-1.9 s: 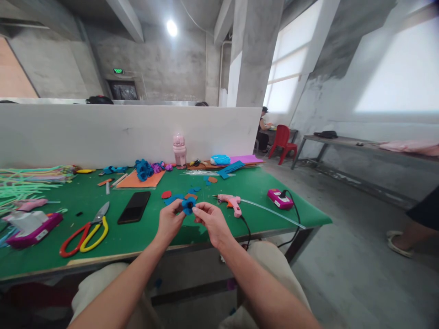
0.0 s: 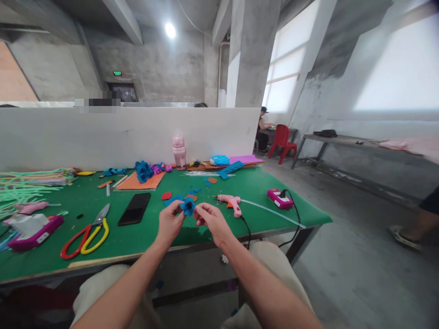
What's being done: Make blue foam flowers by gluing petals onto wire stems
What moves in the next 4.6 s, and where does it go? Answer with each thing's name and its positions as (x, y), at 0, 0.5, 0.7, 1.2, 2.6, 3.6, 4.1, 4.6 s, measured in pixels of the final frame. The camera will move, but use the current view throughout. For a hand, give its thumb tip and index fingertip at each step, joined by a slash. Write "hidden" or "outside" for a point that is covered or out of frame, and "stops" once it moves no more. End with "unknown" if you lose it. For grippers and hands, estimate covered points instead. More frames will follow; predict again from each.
blue foam flower: (188, 207) (187, 206) (186, 205) (186, 207) (188, 202) (145, 172) stops
left hand: (188, 209)/(188, 210) (189, 210)/(187, 213) (187, 210)/(187, 212) (188, 211)/(187, 211) (195, 209)/(192, 207) (162, 191)/(160, 191) (177, 200)/(175, 201) (179, 198)/(179, 202)
right hand: (195, 207)/(195, 213) (195, 209)/(197, 213) (201, 205)/(200, 210) (190, 214)/(187, 217) (194, 216)/(188, 217) (209, 201)/(207, 205) (217, 194)/(213, 197) (221, 200)/(218, 203)

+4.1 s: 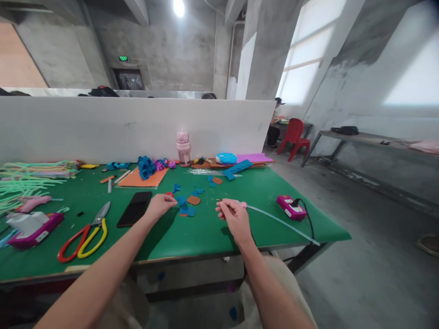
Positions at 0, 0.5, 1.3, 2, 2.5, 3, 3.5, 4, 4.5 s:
blue foam piece: (188, 211) (188, 211) (208, 214) (196, 225) (198, 224) (201, 219) (198, 224) (203, 212) (203, 218)
left hand: (178, 203)/(176, 204) (180, 202)/(180, 205) (204, 212)/(202, 213) (192, 218)/(192, 223) (196, 214)/(191, 218) (196, 207)/(197, 213) (182, 202)/(183, 206) (195, 212)/(196, 208) (194, 212)/(195, 211)
right hand: (221, 203)/(217, 205) (226, 210)/(221, 212) (204, 214)/(206, 219) (234, 212)/(244, 217) (200, 225)/(200, 223) (201, 217)/(201, 221) (202, 218)/(201, 215) (201, 215)/(203, 211) (205, 218)/(200, 215)

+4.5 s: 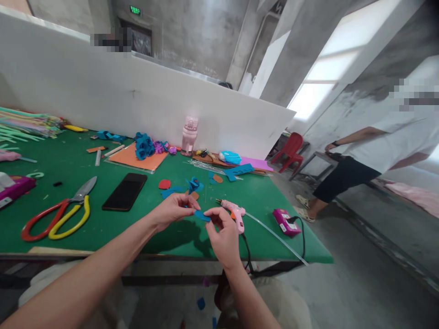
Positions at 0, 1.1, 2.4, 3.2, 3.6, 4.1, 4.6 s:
blue foam piece: (202, 217) (197, 221) (202, 213) (205, 215) (192, 221) (187, 222) (186, 224)
left hand: (198, 212)/(198, 210) (201, 215)/(197, 219) (203, 209)/(203, 214) (205, 215)/(205, 218) (195, 219)/(195, 220) (190, 226)/(188, 226) (191, 228)/(188, 229)
right hand: (209, 221)/(205, 216) (203, 218)/(203, 222) (206, 214)/(204, 213) (208, 212)/(210, 215) (198, 219)/(199, 220) (194, 224)/(191, 225) (195, 231)/(188, 226)

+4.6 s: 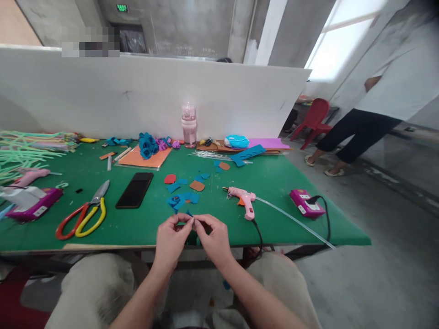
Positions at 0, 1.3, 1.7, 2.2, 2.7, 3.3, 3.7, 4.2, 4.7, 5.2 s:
blue foam piece: (191, 216) (192, 218) (191, 217) (191, 219) (192, 220) (194, 219) (193, 219) (206, 201) (206, 214) hidden
left hand: (193, 219)/(192, 220) (191, 220)/(192, 219) (192, 220)/(192, 220) (192, 223)/(192, 223) (193, 220)/(192, 222) (193, 220)/(192, 221) (193, 219)/(192, 220) (199, 195)/(198, 198) (194, 200)/(193, 204) (172, 198)/(179, 202)
right hand: (197, 222)/(189, 218) (195, 219)/(193, 220) (195, 221)/(191, 220) (195, 223)/(191, 224) (196, 220)/(194, 223) (197, 217)/(195, 220) (197, 217)/(196, 220) (215, 201)/(212, 205) (199, 221)/(198, 215) (191, 257)/(186, 255)

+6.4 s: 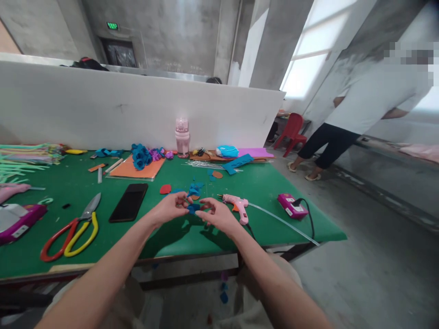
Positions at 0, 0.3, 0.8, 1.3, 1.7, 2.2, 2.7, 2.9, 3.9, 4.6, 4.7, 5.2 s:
blue foam petal: (193, 208) (200, 208) (197, 222) (198, 216) (197, 214) (197, 218) stops
pink hot glue gun: (237, 204) (237, 204) (237, 204) (239, 201) (228, 205) (218, 212) stops
left hand: (190, 211)/(192, 204) (197, 206)/(195, 204) (200, 216)/(197, 218) (197, 214)/(196, 215) stops
right hand: (199, 212)/(200, 205) (199, 210)/(201, 212) (243, 201)/(245, 207) (241, 208)/(242, 208) (229, 209)/(223, 213) (219, 218)/(218, 224) (217, 220)/(216, 226) (216, 220)/(216, 225) (216, 221)/(216, 227) (216, 219)/(217, 225) (217, 219)/(217, 225) (219, 219)/(220, 227)

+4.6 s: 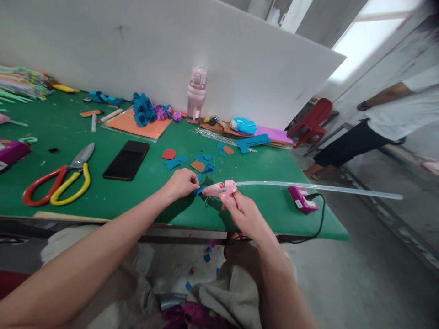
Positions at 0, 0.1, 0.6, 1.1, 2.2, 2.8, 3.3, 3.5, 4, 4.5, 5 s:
blue foam petal: (199, 191) (199, 191) (200, 191) (200, 191) (201, 191) (199, 191) (199, 191) (199, 191) (201, 191) (200, 187) (205, 184)
pink hot glue gun: (223, 191) (223, 191) (225, 190) (226, 190) (230, 191) (224, 191) (223, 191) (223, 191) (225, 191) (237, 190) (246, 182)
left hand: (198, 187)/(198, 189) (199, 187)/(197, 188) (198, 187)/(197, 189) (198, 187)/(197, 189) (198, 186)/(197, 188) (198, 185)/(198, 188) (198, 185)/(198, 188) (198, 185)/(198, 188) (198, 186)/(198, 189) (200, 183)/(199, 185) (209, 182)/(202, 181)
right hand: (225, 197)/(222, 203) (225, 197)/(222, 203) (227, 197)/(225, 205) (228, 197)/(226, 202) (232, 196)/(229, 204) (225, 198)/(225, 206) (225, 198)/(223, 203) (224, 198)/(222, 199) (226, 198)/(224, 201) (238, 193)/(236, 203) (248, 181)/(241, 187)

